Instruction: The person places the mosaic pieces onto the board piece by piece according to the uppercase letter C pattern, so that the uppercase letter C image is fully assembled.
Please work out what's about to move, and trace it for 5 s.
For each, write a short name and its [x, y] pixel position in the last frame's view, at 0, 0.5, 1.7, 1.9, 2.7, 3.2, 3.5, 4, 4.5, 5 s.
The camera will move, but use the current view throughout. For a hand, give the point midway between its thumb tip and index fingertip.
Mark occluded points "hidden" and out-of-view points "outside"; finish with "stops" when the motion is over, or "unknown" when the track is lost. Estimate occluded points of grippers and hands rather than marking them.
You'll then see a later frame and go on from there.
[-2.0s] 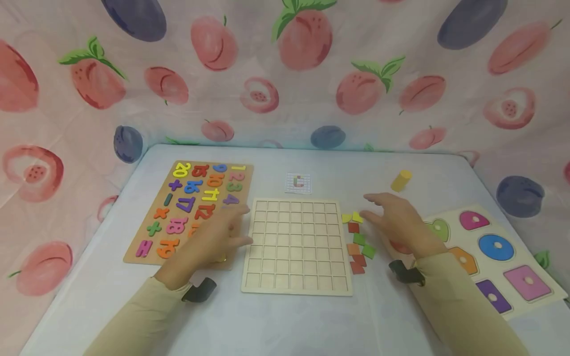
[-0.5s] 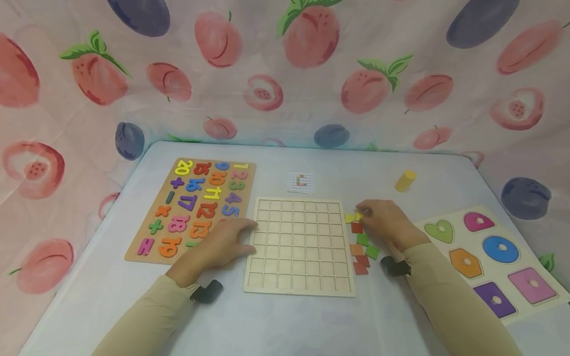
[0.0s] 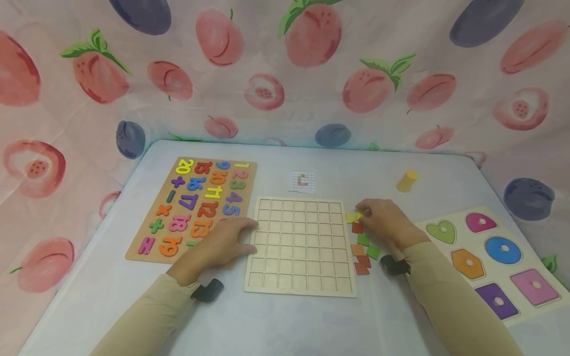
yellow mosaic piece: [359, 216] [359, 214] [325, 211] [319, 212] [310, 216] stops
right hand: [360, 213] [360, 212] [325, 210] [319, 211] [309, 213] [310, 213] [309, 214] [317, 217] [345, 219] [362, 223]

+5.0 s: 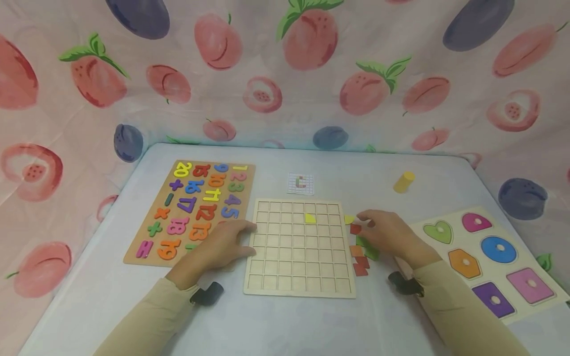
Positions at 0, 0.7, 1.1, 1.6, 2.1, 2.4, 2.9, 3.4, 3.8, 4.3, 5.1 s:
red square mosaic piece: [355, 229] [355, 227] [354, 227] [356, 225] [357, 225] [358, 224] [357, 223] [346, 219] [336, 218] [328, 218] [313, 217]
right hand: [360, 224] [355, 224] [351, 225] [353, 223] [357, 222] [360, 223] [359, 221] [347, 217] [336, 217] [329, 216] [313, 215]

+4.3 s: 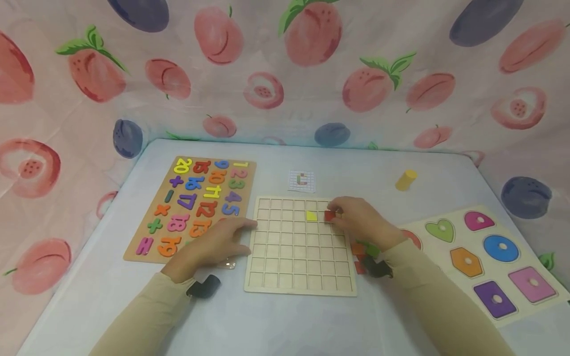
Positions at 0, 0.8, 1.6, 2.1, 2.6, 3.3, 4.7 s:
red square mosaic piece: [330, 216] [314, 215] [302, 215] stops
right hand: [331, 214] [315, 213] [303, 213] [302, 213] [301, 213] [304, 214] [356, 215]

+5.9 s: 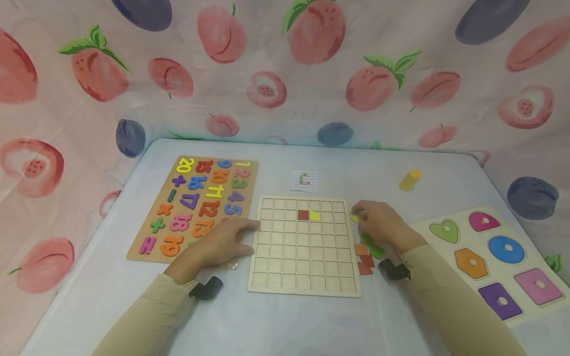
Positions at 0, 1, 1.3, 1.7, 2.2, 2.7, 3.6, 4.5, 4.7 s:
yellow mosaic piece: [355, 219] [355, 218] [356, 218] [355, 218] [355, 215] [343, 211] [302, 209] [290, 214] [291, 215]
right hand: [359, 217] [357, 214] [358, 216] [359, 216] [360, 212] [345, 209] [306, 206] [293, 211] [294, 212]

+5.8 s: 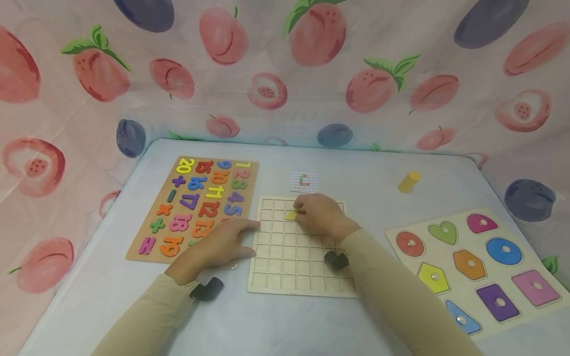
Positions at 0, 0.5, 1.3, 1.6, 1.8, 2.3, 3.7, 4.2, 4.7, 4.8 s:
green square mosaic piece: [365, 240] [365, 240] [365, 240] [365, 240] [365, 240] [365, 237] [365, 234] [356, 230] [341, 226] [338, 226]
right hand: [297, 212] [315, 207] [351, 222] [365, 230] [367, 233] [367, 234] [367, 233] [360, 228] [346, 225] [342, 224]

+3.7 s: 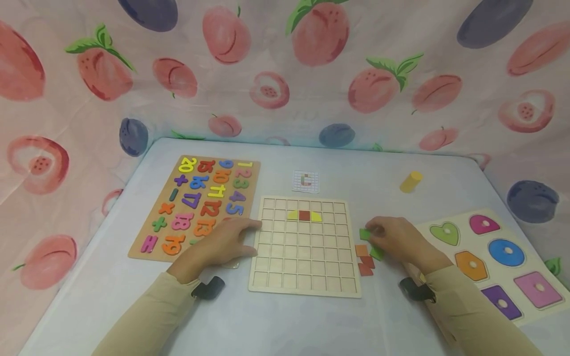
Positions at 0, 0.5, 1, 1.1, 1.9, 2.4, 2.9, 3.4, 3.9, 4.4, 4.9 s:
green square mosaic piece: [366, 234] [358, 230] [342, 226] [339, 226] [319, 228] [312, 227] [305, 226] [298, 226] [293, 225] stops
right hand: [369, 233] [362, 228] [347, 224] [343, 224] [323, 225] [315, 225] [308, 225] [300, 224] [295, 224] stops

